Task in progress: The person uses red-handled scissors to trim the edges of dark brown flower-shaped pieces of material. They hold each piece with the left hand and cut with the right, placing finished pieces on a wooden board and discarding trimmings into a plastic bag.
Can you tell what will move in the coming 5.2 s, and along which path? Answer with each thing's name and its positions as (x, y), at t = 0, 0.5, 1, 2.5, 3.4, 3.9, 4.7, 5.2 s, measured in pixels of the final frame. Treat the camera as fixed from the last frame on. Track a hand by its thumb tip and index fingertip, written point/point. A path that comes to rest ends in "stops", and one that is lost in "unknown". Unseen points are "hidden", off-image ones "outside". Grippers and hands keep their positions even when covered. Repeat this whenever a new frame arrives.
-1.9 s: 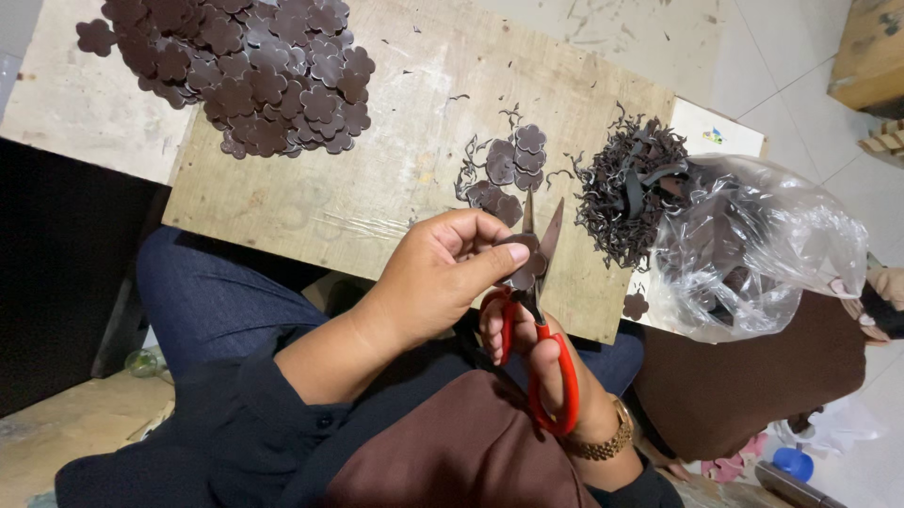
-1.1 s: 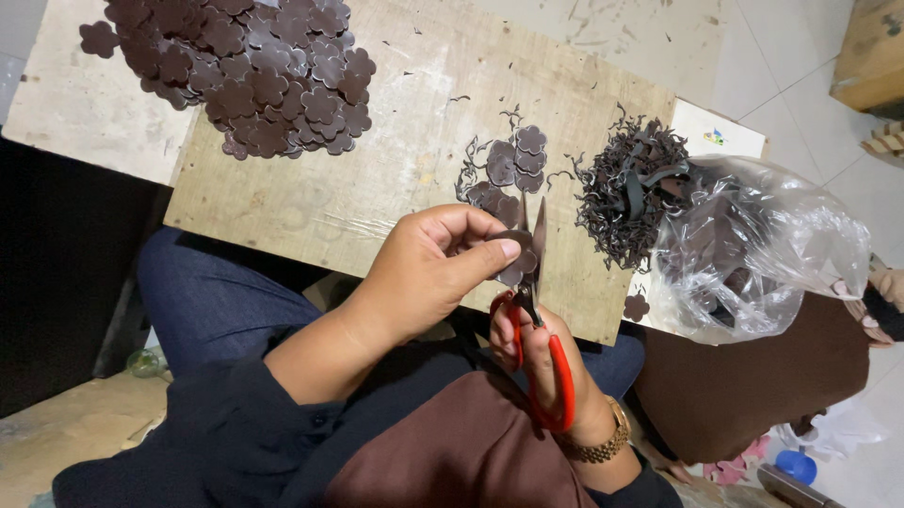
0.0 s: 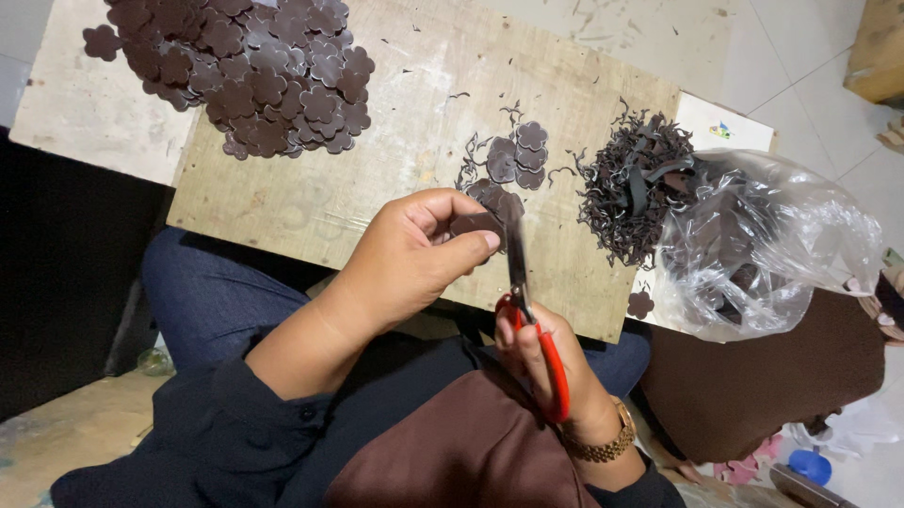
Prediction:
dark brown flower-shaped piece: (480, 233) (484, 234) (490, 240) (499, 215) (504, 216) (501, 221) (505, 227) (502, 231)
left hand: (492, 240)/(492, 238) (493, 245)/(497, 209) (498, 251)/(487, 207) (500, 232)/(497, 238) (506, 233)/(505, 241) (506, 233)/(502, 246) (506, 240)/(504, 253) (502, 240)/(492, 258)
right hand: (528, 329)/(503, 343) (525, 334)/(483, 321) (535, 353)/(480, 326) (545, 336)/(479, 312) (541, 324)/(497, 332) (541, 326)/(504, 335) (551, 344)/(498, 339) (549, 342)/(506, 348)

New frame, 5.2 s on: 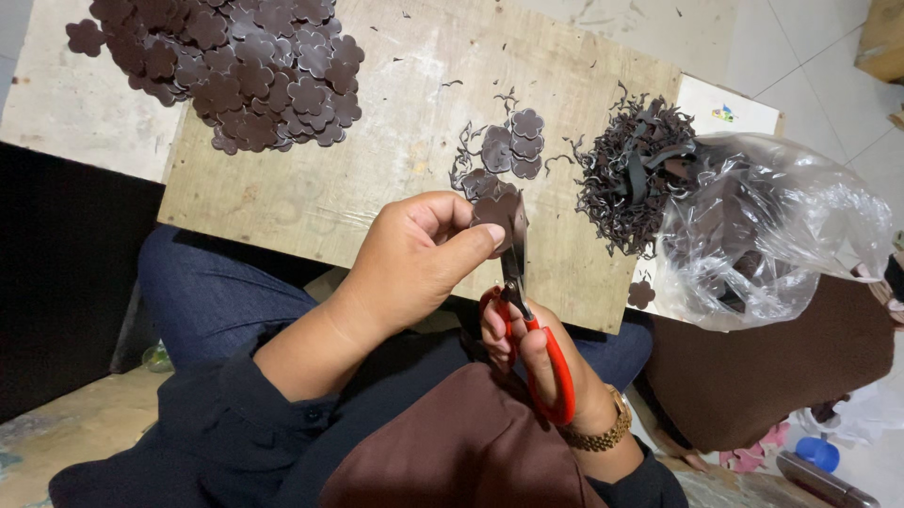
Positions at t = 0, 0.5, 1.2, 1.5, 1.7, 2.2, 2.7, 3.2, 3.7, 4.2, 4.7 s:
red-handled scissors: (518, 302) (515, 299) (499, 296) (485, 288) (475, 281) (484, 288) (502, 300) stops
dark brown flower-shaped piece: (494, 222) (493, 222) (480, 218) (469, 211) (458, 205) (457, 224) (479, 241) (484, 244) (484, 244) (477, 238) (469, 235)
left hand: (494, 231)/(484, 250) (493, 231)/(488, 244) (477, 226)/(474, 225) (465, 224)/(462, 219) (454, 218)/(452, 212) (459, 233)/(457, 233) (475, 243)/(473, 240) (479, 241)/(479, 242) (485, 241)/(477, 244) (477, 232)/(472, 233) (472, 231)/(465, 230)
right hand: (543, 335)/(501, 341) (532, 325)/(500, 339) (509, 315)/(482, 334) (498, 326)/(468, 331) (485, 316)/(465, 320) (511, 324)/(451, 314) (527, 337)/(461, 327) (532, 332)/(460, 330) (510, 312)/(477, 323) (514, 325)/(485, 333) (511, 329)/(473, 331)

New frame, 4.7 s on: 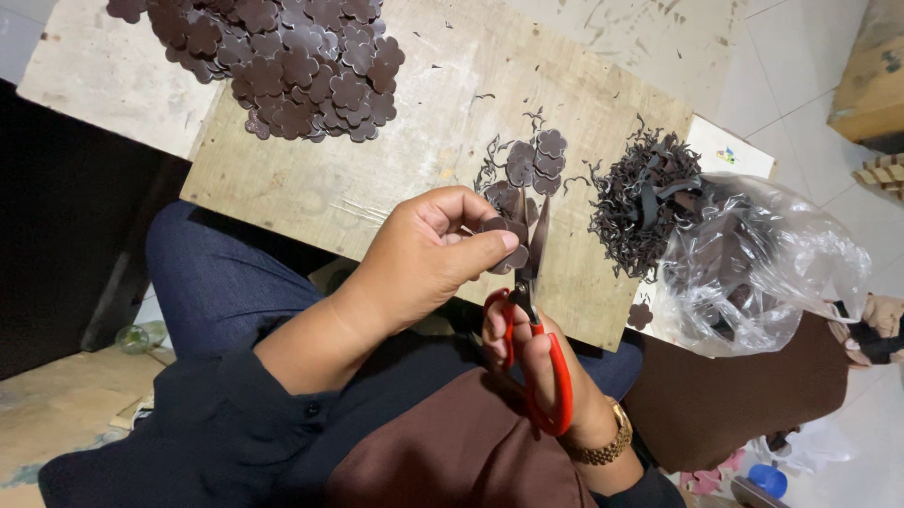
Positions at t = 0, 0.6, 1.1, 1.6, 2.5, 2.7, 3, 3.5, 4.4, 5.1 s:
red-handled scissors: (527, 306) (525, 304) (527, 303) (517, 307) (519, 312) (519, 312) (521, 308) (508, 245) (456, 223) (523, 209)
dark brown flower-shaped piece: (506, 244) (508, 248) (502, 241) (491, 243) (488, 247) (487, 247) (483, 245) (442, 222) (401, 244) (453, 206)
left hand: (510, 241)/(501, 238) (512, 243)/(504, 245) (508, 234)/(501, 235) (499, 238)/(498, 244) (500, 243)/(495, 246) (500, 243)/(494, 246) (494, 243)/(492, 246) (454, 224)/(454, 220) (426, 234)/(431, 227) (457, 211)/(465, 209)
right hand: (542, 337)/(494, 337) (537, 332)/(494, 337) (538, 325)/(504, 338) (530, 345)/(486, 338) (537, 342)/(497, 349) (537, 340)/(498, 348) (535, 338)/(504, 350) (493, 288)/(526, 259) (480, 249)/(488, 233) (523, 245)/(518, 230)

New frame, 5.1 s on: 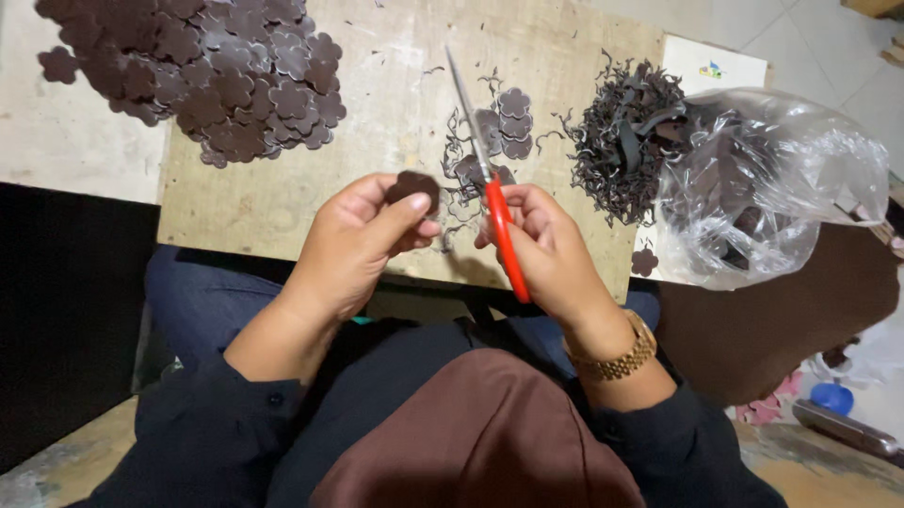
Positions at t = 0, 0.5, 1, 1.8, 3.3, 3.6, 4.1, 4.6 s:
red-handled scissors: (490, 181) (529, 230) (497, 256) (496, 260) (500, 270) stops
dark brown flower-shaped piece: (414, 195) (476, 168) (459, 173) (464, 176) (462, 192) (459, 197) (467, 204) (468, 207)
left hand: (417, 199)/(427, 195) (480, 179)/(484, 166) (449, 179)/(452, 171) (460, 186)/(457, 179) (456, 201)/(446, 193) (455, 205)/(446, 199) (469, 213)/(461, 212) (472, 213)/(463, 203)
right hand: (497, 218)/(490, 203) (544, 279)/(505, 217) (533, 335)/(468, 236) (515, 322)/(465, 239) (525, 312)/(464, 274) (520, 311)/(464, 274) (534, 319)/(448, 274) (531, 309)/(452, 271)

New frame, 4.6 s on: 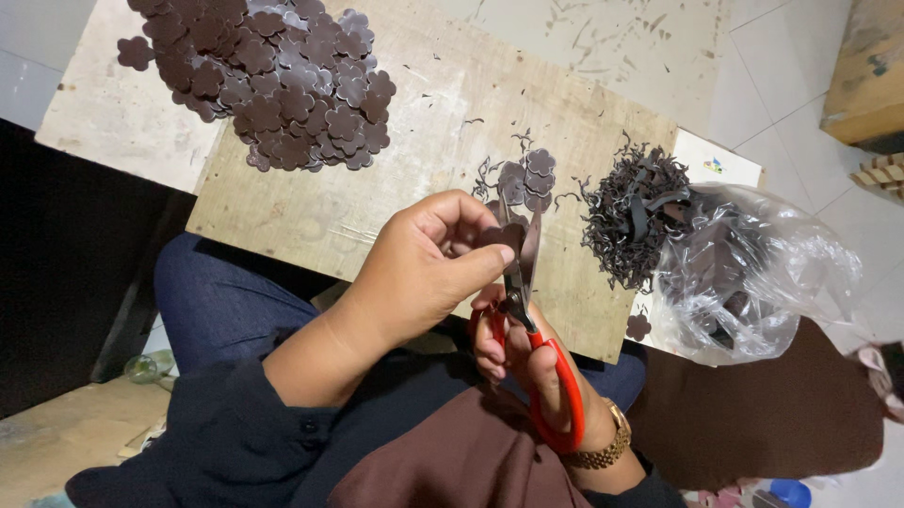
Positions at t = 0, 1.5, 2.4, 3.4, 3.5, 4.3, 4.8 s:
red-handled scissors: (520, 315) (532, 309) (512, 312) (497, 275) (505, 276) (505, 276) (532, 296)
dark brown flower-shaped piece: (501, 247) (530, 271) (487, 252) (435, 232) (438, 228) (405, 199) (490, 221)
left hand: (505, 253)/(497, 243) (525, 263)/(516, 268) (484, 254)/(483, 250) (427, 219)/(439, 217) (431, 211)/(441, 208) (427, 200)/(425, 195) (496, 229)/(498, 222)
right hand: (553, 349)/(471, 304) (546, 344)/(491, 344) (522, 343)/(481, 292) (483, 324)/(491, 275) (489, 325)/(496, 273) (480, 320)/(509, 260) (543, 328)/(499, 267)

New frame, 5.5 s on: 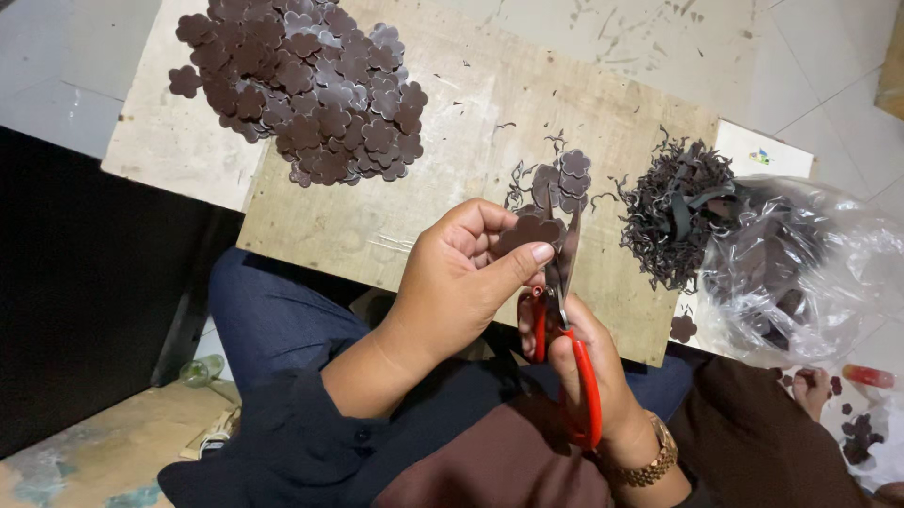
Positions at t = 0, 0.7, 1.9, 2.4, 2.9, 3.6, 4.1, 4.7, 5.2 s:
red-handled scissors: (557, 310) (563, 313) (561, 320) (560, 324) (558, 324) (558, 324) (561, 331) stops
dark brown flower-shaped piece: (531, 240) (535, 248) (528, 255) (531, 250) (532, 249) (531, 253) (540, 267) (554, 286) (551, 284)
left hand: (539, 250)/(531, 234) (544, 259)/(535, 237) (539, 267)/(527, 240) (531, 259)/(516, 225) (537, 262)/(518, 228) (535, 261)/(519, 246) (544, 275)/(531, 265) (554, 290)/(548, 287) (555, 282)/(542, 293)
right hand: (562, 341)/(523, 288) (579, 351)/(523, 292) (579, 351)/(517, 315) (581, 355)/(514, 315) (580, 365)/(510, 305) (575, 353)/(512, 316) (581, 367)/(510, 311) (593, 376)/(516, 323) (588, 373)/(514, 323)

